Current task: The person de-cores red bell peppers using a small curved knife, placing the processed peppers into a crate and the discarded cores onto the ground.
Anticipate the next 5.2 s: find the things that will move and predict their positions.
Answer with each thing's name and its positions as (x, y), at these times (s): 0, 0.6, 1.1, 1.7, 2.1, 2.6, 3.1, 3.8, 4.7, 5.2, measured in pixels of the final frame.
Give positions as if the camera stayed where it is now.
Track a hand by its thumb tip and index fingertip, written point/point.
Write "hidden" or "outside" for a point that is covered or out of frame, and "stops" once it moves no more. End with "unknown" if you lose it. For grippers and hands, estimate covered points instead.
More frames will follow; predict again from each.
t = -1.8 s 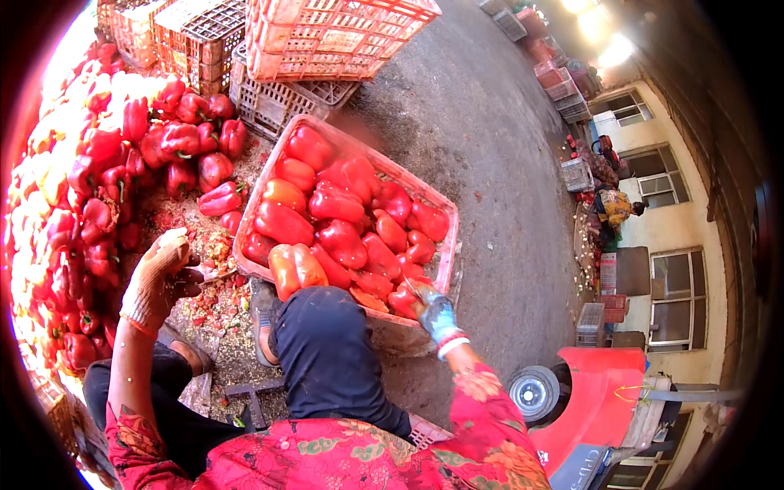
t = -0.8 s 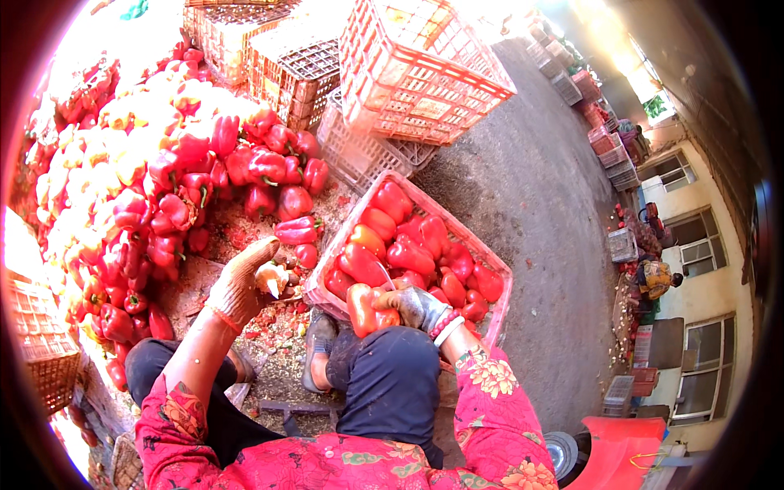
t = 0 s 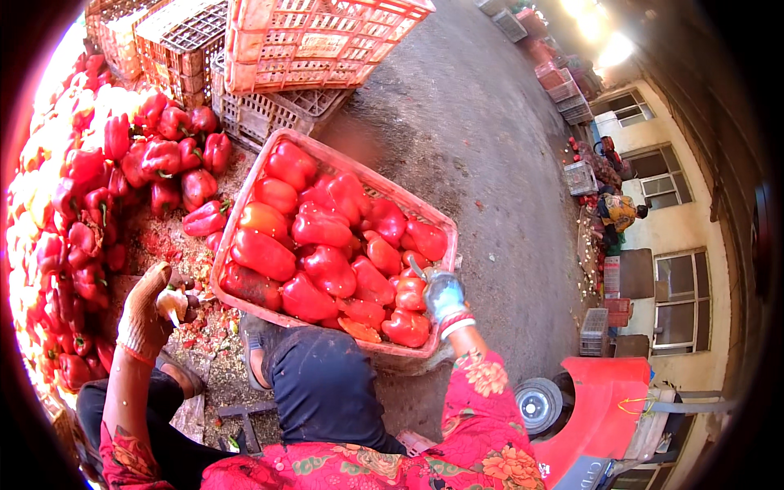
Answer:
small curved knife: (418, 269) (402, 270) (316, 274) (159, 276) (108, 302) (120, 294) (178, 302) (143, 279) (206, 202) (242, 168)
pale pepper core: (173, 304) (57, 358) outside hidden hidden hidden hidden hidden hidden hidden
large red bell pepper: hidden hidden (74, 389) (76, 369) (60, 340) (69, 309) (59, 289) (95, 339) (79, 297) (87, 273)
torn red pepper half: hidden hidden hidden hidden hidden hidden hidden (132, 320) (288, 174) (255, 183)
left hand: (157, 269)/(174, 277) (44, 353)/(42, 329) outside (88, 361)/(74, 376) (83, 357)/(59, 327) (111, 344)/(60, 291) (42, 294)/(45, 274) (92, 343)/(99, 302) (76, 276)/(74, 264) (74, 267)/(96, 236)
right hand: (427, 285)/(424, 279) (397, 272)/(406, 269) (454, 206)/(438, 204) (143, 271)/(150, 276) (103, 331)/(106, 292) (120, 336)/(111, 268) (182, 298)/(164, 273) (129, 330)/(122, 273) (285, 196)/(290, 162) (229, 198)/(219, 180)

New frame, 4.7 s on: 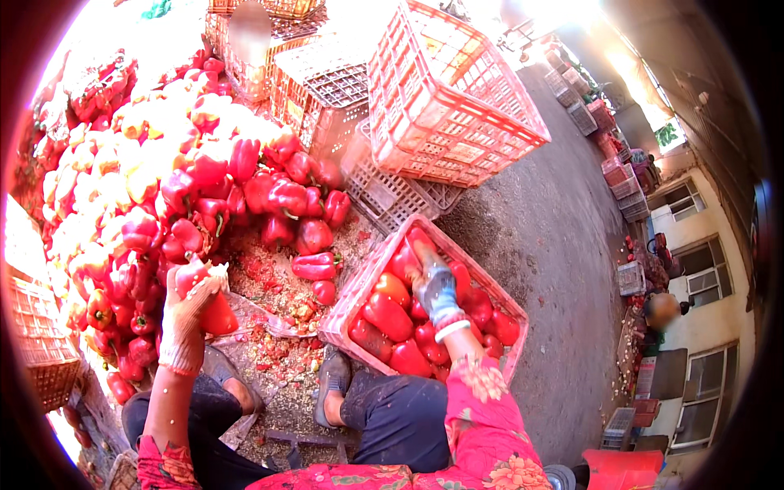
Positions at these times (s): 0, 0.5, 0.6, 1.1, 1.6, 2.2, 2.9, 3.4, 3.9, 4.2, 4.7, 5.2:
small curved knife: (370, 264) (399, 244) (322, 303) (310, 283) (314, 288) (319, 290) (310, 327) (331, 295) (376, 277) (421, 249) (492, 304) (443, 317)
large red bell pepper: (206, 300) (259, 292) (264, 299) (270, 308) (286, 313) (294, 316) (281, 312) (283, 293) (309, 280) (351, 256) (456, 311) (419, 316)
pepper core with green growth: hidden (262, 260) (264, 269) (253, 297) (269, 306) (276, 305) (270, 306) (264, 306) (269, 298) (255, 321) (253, 325) (267, 335)
left hand: (213, 281)/(203, 266) (248, 283)/(264, 259) (252, 306)/(258, 257) (275, 313)/(255, 285) (274, 300)/(268, 289) (284, 319)/(271, 295) (291, 342)/(287, 270) (268, 319)/(277, 267) (277, 311)/(288, 273) (246, 316)/(284, 287) (252, 312)/(265, 296) (267, 321)/(278, 314)
right hand: (407, 269)/(418, 241) (384, 265)/(373, 246) (320, 293)/(294, 288) (273, 314)/(279, 275) (297, 336)/(294, 329) (301, 346)/(298, 325) (293, 317)/(298, 268) (283, 293)/(293, 254) (315, 283)/(333, 247) (360, 273)/(370, 252) (470, 311)/(475, 300) (428, 335)/(440, 294)

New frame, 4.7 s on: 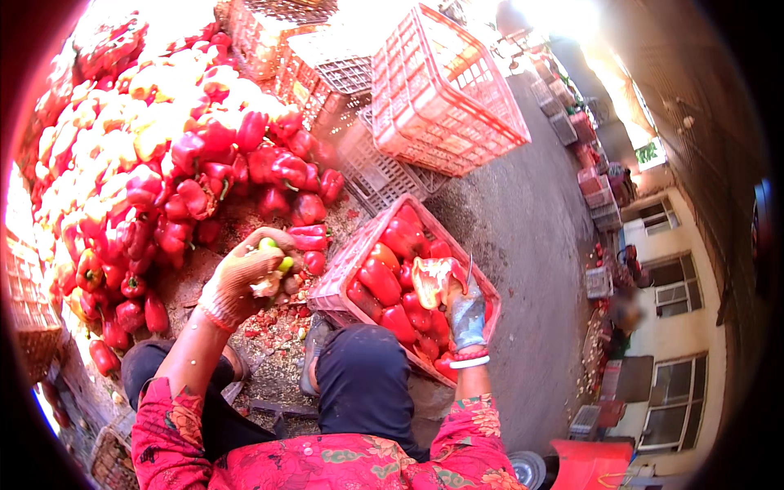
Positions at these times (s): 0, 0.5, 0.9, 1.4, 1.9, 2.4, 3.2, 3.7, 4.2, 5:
small curved knife: (469, 274) (427, 282) (389, 289) (358, 283) (373, 259) (363, 264) (400, 261) hidden hidden (305, 214)
large red bell pepper: (437, 281) (405, 280) (374, 294) (359, 297) (363, 281) (358, 291) (369, 280) hidden hidden hidden
pepper core with green growth: (272, 267) (279, 282) (296, 287) (309, 288) (336, 278) (304, 283) (226, 292) hidden hidden hidden
small red bell pepper: (104, 358) (104, 358) (104, 358) (104, 358) (104, 358) (104, 358) (104, 358) (104, 358) (99, 351) (94, 344)
red bell pepper: (113, 335) (113, 335) (113, 335) (113, 335) (113, 335) (113, 335) (113, 335) (113, 335) (113, 335) (166, 345)
red bell pepper: hidden hidden hidden hidden hidden hidden hidden hidden (103, 298) (137, 318)
left hand: (275, 253)/(284, 243) (283, 266)/(288, 265) (298, 266)/(305, 271) (315, 260)/(319, 271) (357, 285)/(354, 273) (353, 303)/(345, 295) (252, 293)/(249, 260) (151, 482)/outside (115, 349)/(96, 350) (185, 334)/(176, 339)
right hand: (451, 280)/(454, 271) (413, 298)/(427, 259) (375, 311)/(391, 268) (368, 296)/(363, 262) (366, 267)/(373, 251) (355, 280)/(362, 271) (384, 273)/(387, 259) (374, 267)/(383, 254) (402, 264)/(407, 260) (291, 215)/(291, 211)

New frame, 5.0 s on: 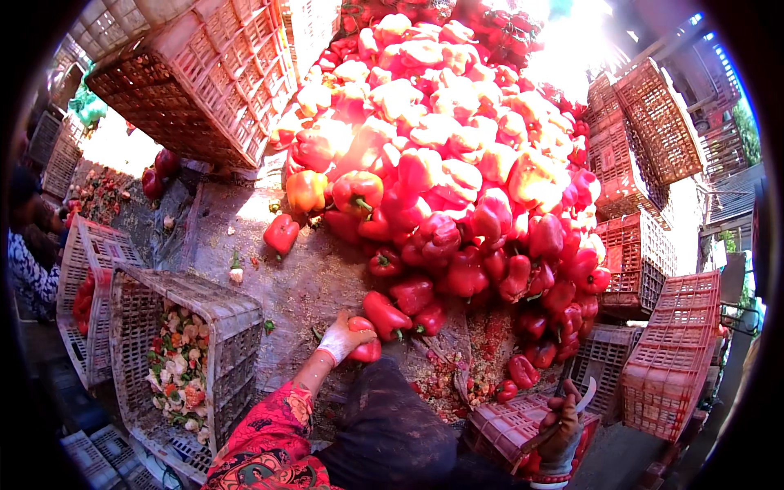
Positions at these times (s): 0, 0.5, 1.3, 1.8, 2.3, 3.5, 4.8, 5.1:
small curved knife: (581, 402) (559, 391) (553, 392) (550, 393) (551, 401) (541, 396) (536, 409) (540, 413)
small red bell pepper: (282, 234) (282, 234) (282, 234) (353, 275) (415, 300) (415, 300) hidden hidden
red bell pepper: (363, 339) (380, 349) (435, 349) (435, 349) (435, 349) (435, 349) hidden hidden
red bell pepper: (386, 315) (468, 327) (468, 327) (468, 327) (468, 327) (468, 327) hidden hidden
orange-red pepper with green stem: (358, 194) (358, 194) (358, 194) (358, 194) (367, 194) (372, 245) hidden hidden
left hand: (375, 336)/(354, 319) (385, 349)/(373, 336) (333, 266)/(314, 253) (369, 275)/(342, 262) (391, 199)/(373, 198) (351, 245)/(343, 239) (469, 217)/(437, 187) (468, 196)/(460, 179)
right hand: (578, 396)/(571, 384) (555, 386)/(545, 378) (546, 393)/(538, 386) (543, 392)/(534, 384) (541, 402)/(535, 393) (529, 401)/(525, 390) (522, 418)/(522, 402) (527, 420)/(528, 404)

